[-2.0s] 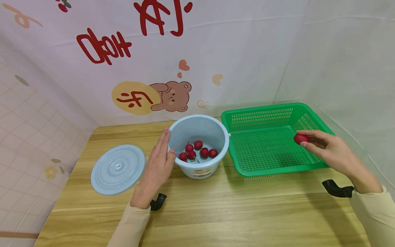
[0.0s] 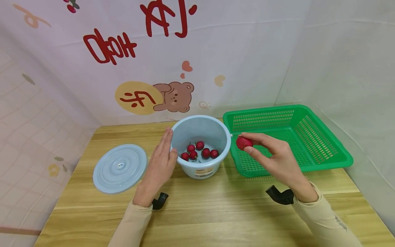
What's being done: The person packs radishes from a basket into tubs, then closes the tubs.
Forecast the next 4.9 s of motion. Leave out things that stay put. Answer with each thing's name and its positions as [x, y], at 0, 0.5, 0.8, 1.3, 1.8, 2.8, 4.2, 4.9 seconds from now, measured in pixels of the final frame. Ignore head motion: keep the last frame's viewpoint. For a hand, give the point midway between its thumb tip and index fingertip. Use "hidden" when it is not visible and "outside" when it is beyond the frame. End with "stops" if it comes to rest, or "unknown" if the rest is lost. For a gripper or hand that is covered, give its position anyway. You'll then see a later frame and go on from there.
red radish: [244, 143] [221, 141] [212, 141] [206, 145] stops
right hand: [245, 146] [222, 144] [212, 144] [203, 146] [206, 149] [157, 178] [137, 162] [139, 166]

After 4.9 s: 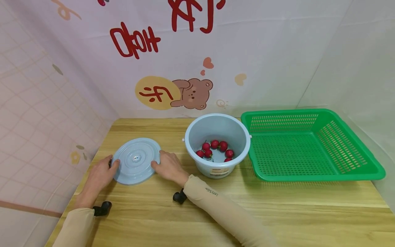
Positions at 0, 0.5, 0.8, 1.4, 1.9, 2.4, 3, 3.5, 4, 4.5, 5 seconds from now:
round light blue lid: [136, 161] [136, 161] [135, 160] [131, 159] [130, 158] [128, 157] [129, 153] [137, 151] [144, 150] [155, 147] [170, 144]
left hand: [113, 159] [109, 158] [108, 159] [101, 159] [99, 159] [94, 159] [94, 156] [101, 154] [108, 152] [118, 149] [133, 146]
right hand: [155, 160] [159, 154] [159, 153] [156, 152] [156, 151] [155, 150] [160, 145] [169, 145] [178, 145] [191, 143] [207, 140]

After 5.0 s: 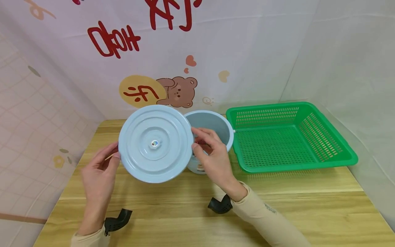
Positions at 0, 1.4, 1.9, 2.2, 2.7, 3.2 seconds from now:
round light blue lid: [156, 144] [187, 133] [196, 132] [198, 131] [202, 131] [202, 132]
left hand: [117, 148] [149, 140] [160, 139] [165, 139] [170, 138] [171, 140]
right hand: [192, 138] [224, 128] [230, 126] [232, 125] stops

